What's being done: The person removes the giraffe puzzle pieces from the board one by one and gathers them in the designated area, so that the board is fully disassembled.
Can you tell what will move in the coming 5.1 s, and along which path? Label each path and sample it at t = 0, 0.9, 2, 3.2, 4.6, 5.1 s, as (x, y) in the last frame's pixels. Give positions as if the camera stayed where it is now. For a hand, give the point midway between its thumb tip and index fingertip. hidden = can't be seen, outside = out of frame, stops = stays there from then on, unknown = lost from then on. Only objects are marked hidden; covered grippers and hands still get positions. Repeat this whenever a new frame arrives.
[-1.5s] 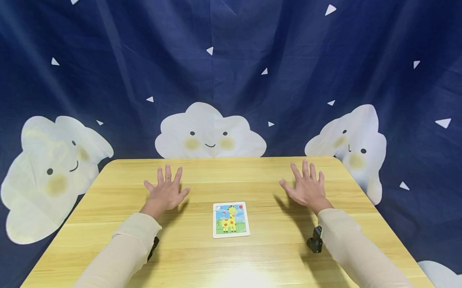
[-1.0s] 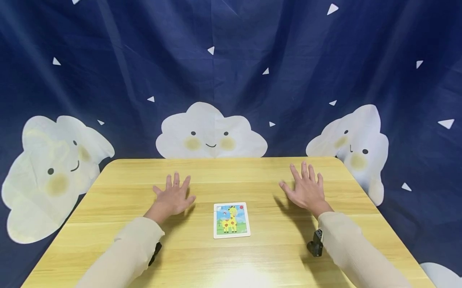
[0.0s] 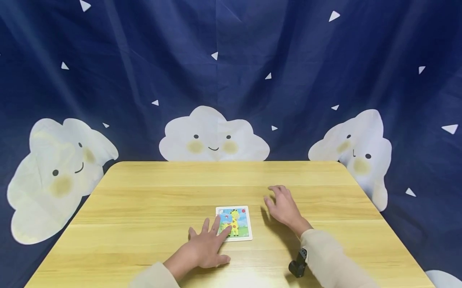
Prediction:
right hand: (266, 193) (231, 210) (222, 215) (222, 213) (220, 214) (222, 211)

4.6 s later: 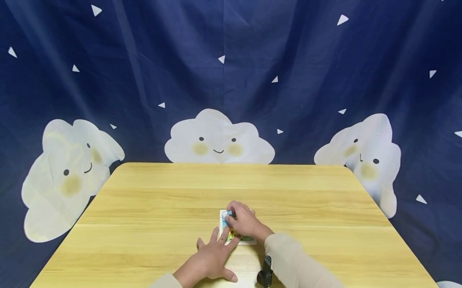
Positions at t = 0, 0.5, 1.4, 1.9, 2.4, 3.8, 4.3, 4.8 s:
blue puzzle piece with white cloud: (227, 215) (229, 214) (270, 209) (278, 209) (279, 208) hidden hidden (279, 209)
right hand: (224, 217) (227, 214) (268, 210) (276, 209) (277, 209) (271, 206) (258, 208) (243, 211)

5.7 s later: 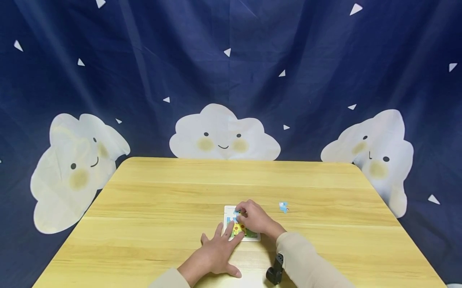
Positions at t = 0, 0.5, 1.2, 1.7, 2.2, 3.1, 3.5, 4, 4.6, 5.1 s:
puzzle piece with giraffe head: (238, 214) (237, 213) (238, 214) (239, 213) (240, 212) (241, 213) (241, 212) (247, 209) (267, 207) (287, 204)
right hand: (235, 216) (234, 217) (234, 217) (234, 217) (236, 214) (238, 214) (237, 213) (244, 209) (262, 206) (283, 205)

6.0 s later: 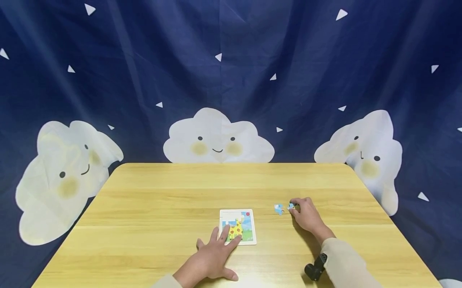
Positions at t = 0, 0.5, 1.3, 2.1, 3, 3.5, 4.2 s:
right hand: (290, 207) (291, 207) (274, 203) (256, 212) (243, 220) stops

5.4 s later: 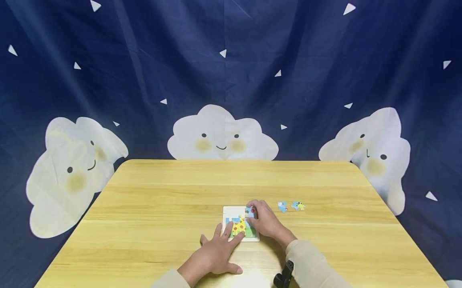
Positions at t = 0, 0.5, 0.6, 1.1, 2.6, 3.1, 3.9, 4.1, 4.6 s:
blue puzzle piece with red sun: (250, 212) (256, 207) (259, 206) (275, 203) (316, 205) stops
right hand: (246, 215) (252, 207) (254, 206) (272, 203) (314, 204) (316, 204) (293, 200) (277, 201) (252, 207)

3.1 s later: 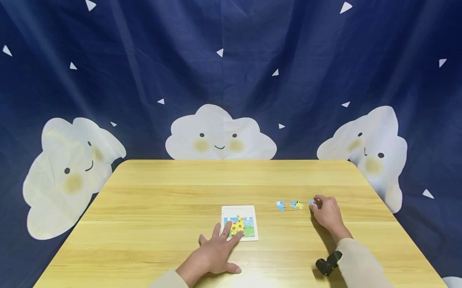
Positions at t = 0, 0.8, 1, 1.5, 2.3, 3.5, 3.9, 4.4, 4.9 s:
blue and green puzzle piece: (227, 221) (227, 221) (227, 221) (227, 221) (227, 221) (230, 220) (232, 217) (242, 219) (259, 220)
right hand: (314, 203) (291, 199) (276, 201) (251, 206) (231, 222) (230, 221) (234, 219) (244, 219) (259, 221)

